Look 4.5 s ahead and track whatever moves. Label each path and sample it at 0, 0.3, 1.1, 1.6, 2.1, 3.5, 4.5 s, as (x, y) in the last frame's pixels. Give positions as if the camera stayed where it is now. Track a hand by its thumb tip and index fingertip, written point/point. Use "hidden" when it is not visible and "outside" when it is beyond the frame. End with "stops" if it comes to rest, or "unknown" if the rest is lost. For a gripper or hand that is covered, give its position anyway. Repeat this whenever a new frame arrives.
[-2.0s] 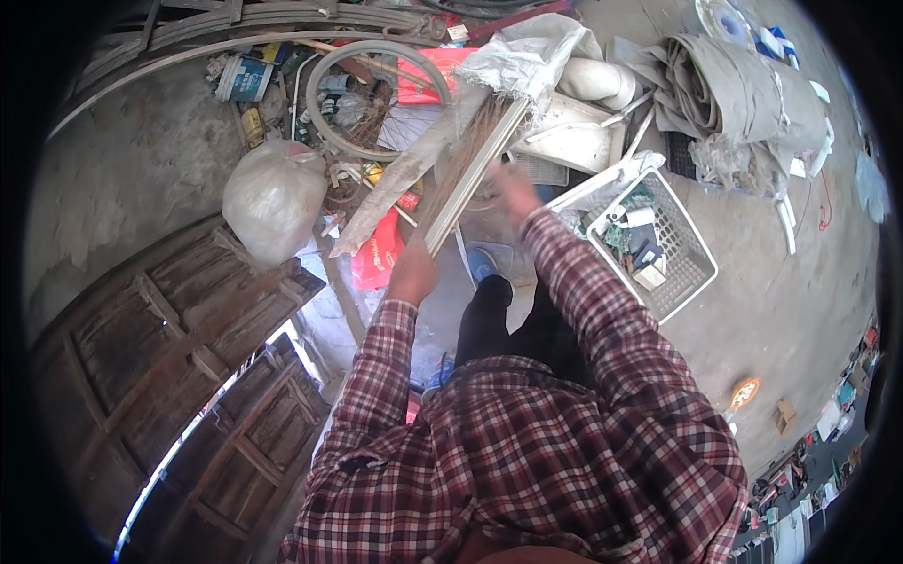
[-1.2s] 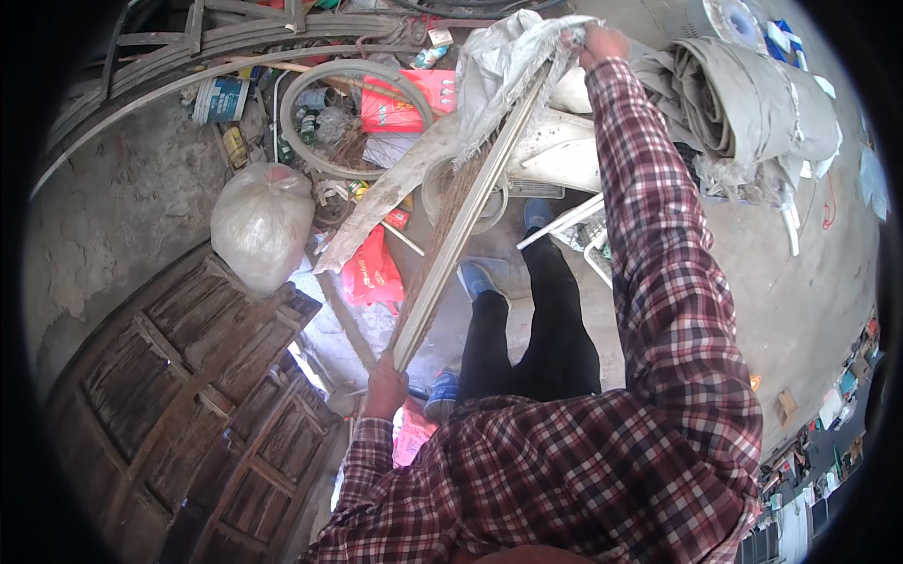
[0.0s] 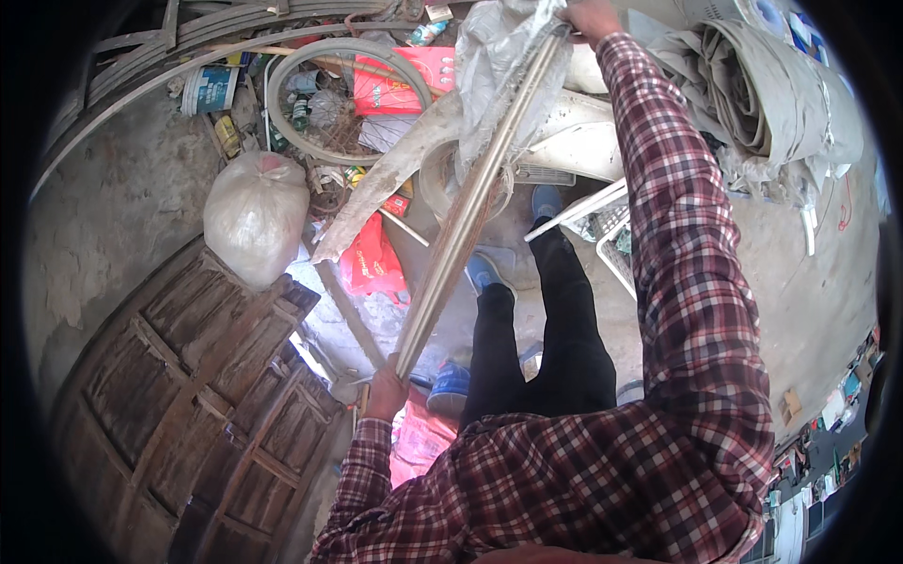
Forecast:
brown string curtain on a white rail: (449, 247) (460, 239) (451, 256) (282, 364) outside (532, 234) (706, 420)
white woven sack: (505, 68) (519, 66) (523, 73) stops
left hand: (406, 373)/(401, 354) (403, 372)/(404, 352) (407, 365)/(402, 346) (283, 371)/(269, 356) (208, 544)/(200, 549) (670, 379)/(683, 365) (706, 497)/(728, 480)
right hand: (568, 95)/(560, 83) (584, 43)/(589, 42) (512, 160)/(520, 141) (350, 193)/(312, 83) unknown

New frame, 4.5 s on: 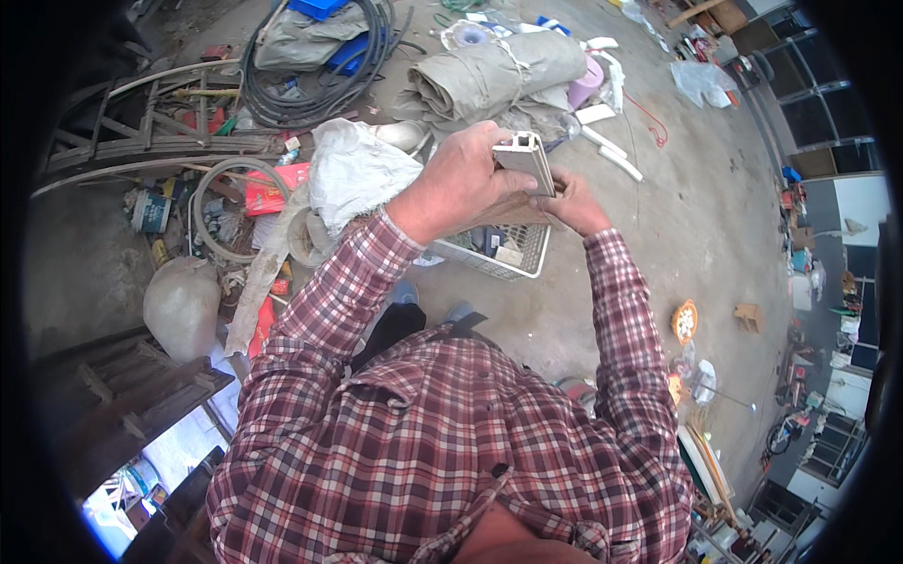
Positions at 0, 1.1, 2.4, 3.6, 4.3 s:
brown string curtain on a white rail: (515, 197) (490, 210) (518, 251) (527, 251) (522, 246)
left hand: (533, 185)/(522, 157) (489, 273)/(485, 265) (556, 324)/(565, 302) (623, 318)/(624, 308) (621, 329)/(614, 312)
right hand: (531, 202)/(529, 174) (504, 279)/(507, 263) (583, 317)/(589, 305) (726, 306)/(691, 325) (730, 307)/(687, 309)

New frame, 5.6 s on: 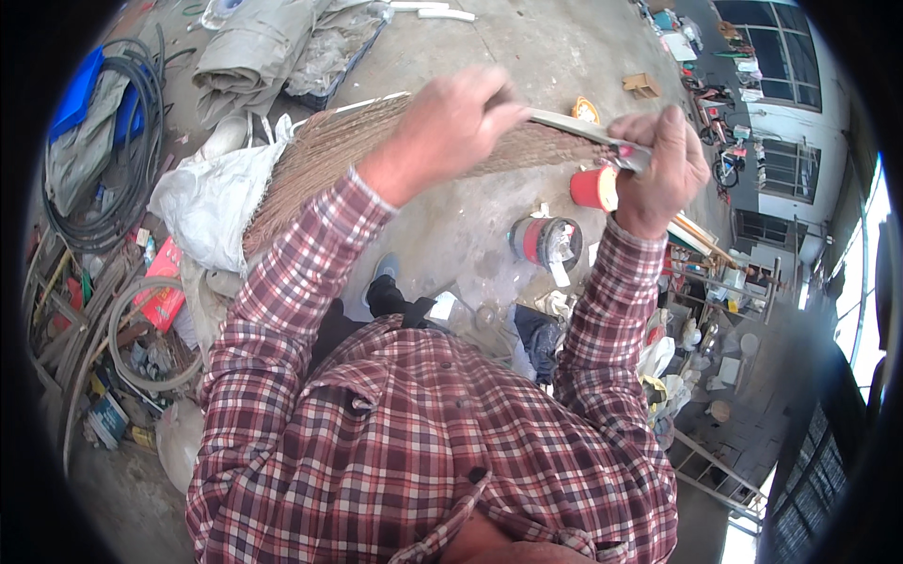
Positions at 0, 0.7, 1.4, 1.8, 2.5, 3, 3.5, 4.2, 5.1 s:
brown string curtain on a white rail: (374, 134) (343, 147) (306, 160) (308, 155) (308, 155) (304, 144) (252, 189) (309, 141) (274, 204)
small dark gray scrap: hidden hidden hidden hidden hidden hidden (381, 106) (346, 23) (297, 117)
left hand: (527, 122)/(503, 115) (431, 230)/(397, 159) (179, 294)/(183, 294) (286, 271)/(282, 276) (360, 173)/(352, 174) (405, 115)/(387, 119) (388, 113)/(373, 107) (365, 40)/(346, 28) (324, 114)/(291, 110)
right hand: (681, 114)/(640, 129) (399, 138)/(431, 176) (484, 229)/(493, 233) (522, 233)/(525, 238) (561, 251)/(559, 260) (544, 217)/(541, 223) (576, 266)/(575, 272) (486, 115)/(479, 116) (322, 114)/(312, 110)

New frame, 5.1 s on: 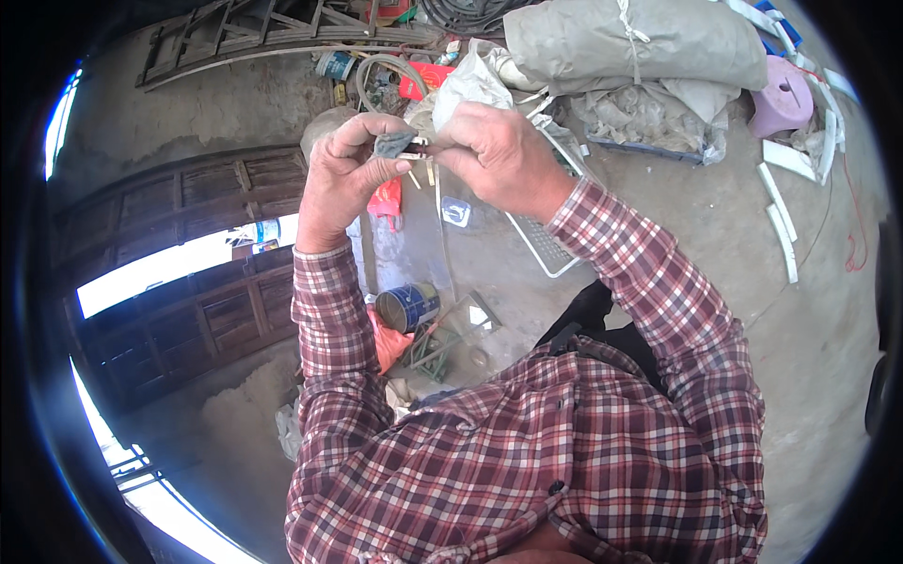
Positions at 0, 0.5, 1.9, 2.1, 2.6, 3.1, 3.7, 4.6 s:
brown string curtain on a white rail: (427, 151) (471, 170) (341, 202) (338, 210) (425, 106) (507, 100) (545, 139) (586, 192)
small dark gray scrap: (394, 144) (427, 162) (296, 199) (300, 203) (376, 98) (464, 57) hidden hidden
left hand: (415, 160)/(408, 133) (441, 185)/(431, 152) (289, 207)/(280, 208) (283, 207)/(286, 210) (355, 93)/(364, 106) (457, 51)/(469, 64) (512, 209)/(511, 208) (535, 211)/(535, 201)
right hand: (446, 155)/(446, 145) (470, 178)/(473, 152) (340, 212)/(339, 200) (340, 210)/(341, 198) (426, 112)/(418, 90) (507, 105)/(508, 83) (662, 158)/(666, 159) (719, 421)/(714, 409)

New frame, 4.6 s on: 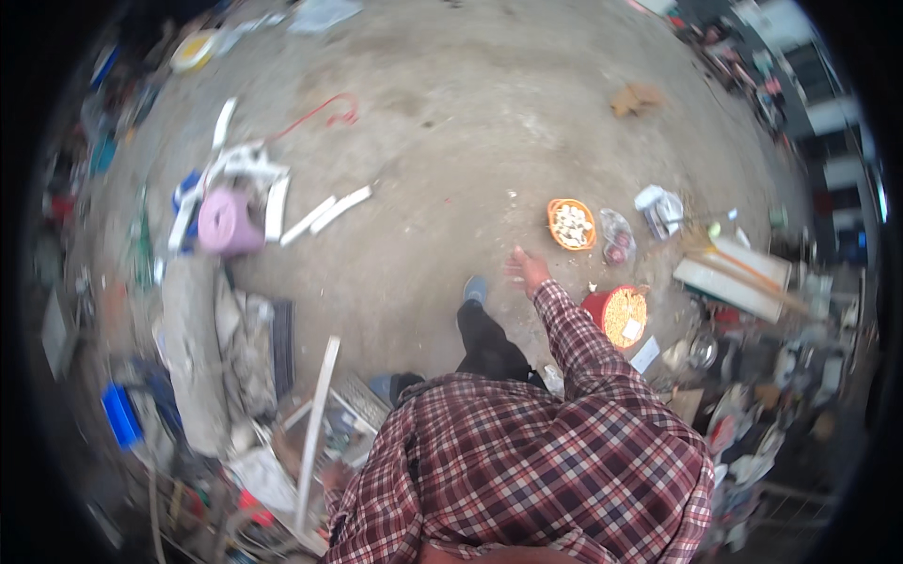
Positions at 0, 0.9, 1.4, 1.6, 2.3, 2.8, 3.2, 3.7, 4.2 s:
small wooden stool: (636, 99) (636, 99) (636, 99) (636, 99) (636, 99) (629, 105) (635, 111) (644, 151) (514, 125)
left hand: (351, 465)/(345, 463) (352, 229)/(345, 227) (469, 70)/(465, 75) (445, 69)/(438, 71) (526, 38)/(524, 41) outside outside (613, 64)/(607, 64) (635, 106)/(631, 105)
right hand: (515, 248)/(510, 254) (623, 301)/(605, 301) (649, 285)/(629, 273) (676, 219)/(654, 202) (665, 164)/(647, 163) (611, 126)/(598, 130) (614, 123)/(606, 134) (596, 161)/(576, 162) (484, 127)/(460, 124)

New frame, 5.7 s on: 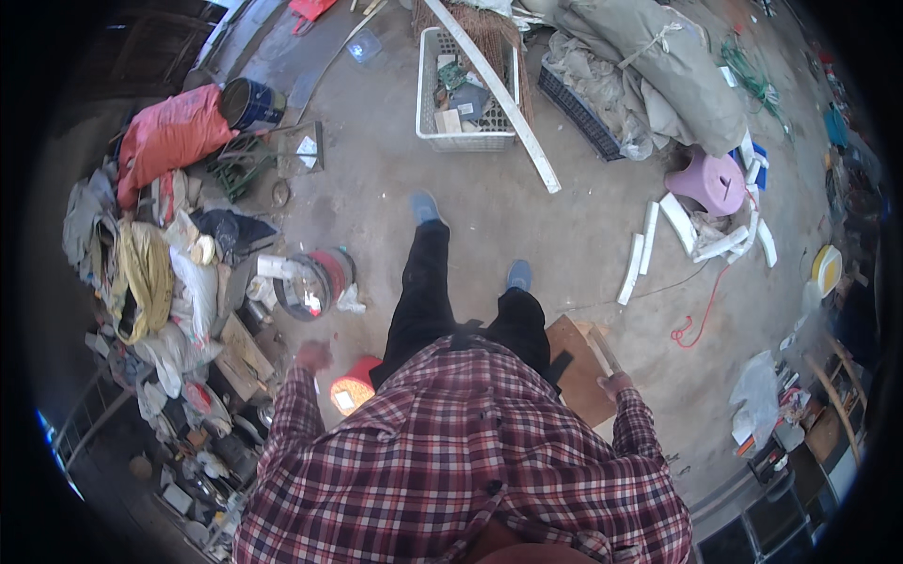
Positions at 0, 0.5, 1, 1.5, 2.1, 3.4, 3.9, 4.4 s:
brown string curtain on a white rail: (480, 59) (480, 59) (480, 59) (480, 59) (478, 59) (523, 56) (562, 14) outside
small wooden stool: (583, 369) (546, 406) (447, 315) (461, 314) hidden hidden hidden hidden
left hand: (334, 339)/(331, 346) (369, 115)/(363, 125) (434, 173)/(427, 174) (487, 166)/(482, 164) (503, 137)/(499, 133) (525, 64)/(533, 65) (537, 26)/(540, 24) outside
right hand: (597, 376)/(608, 379) (537, 388)/(547, 397) (468, 345)/(472, 348) (587, 291)/(587, 293) (566, 204)/(573, 184) (593, 139)/(593, 116) (668, 71)/(661, 56) (693, 44)/(677, 30)

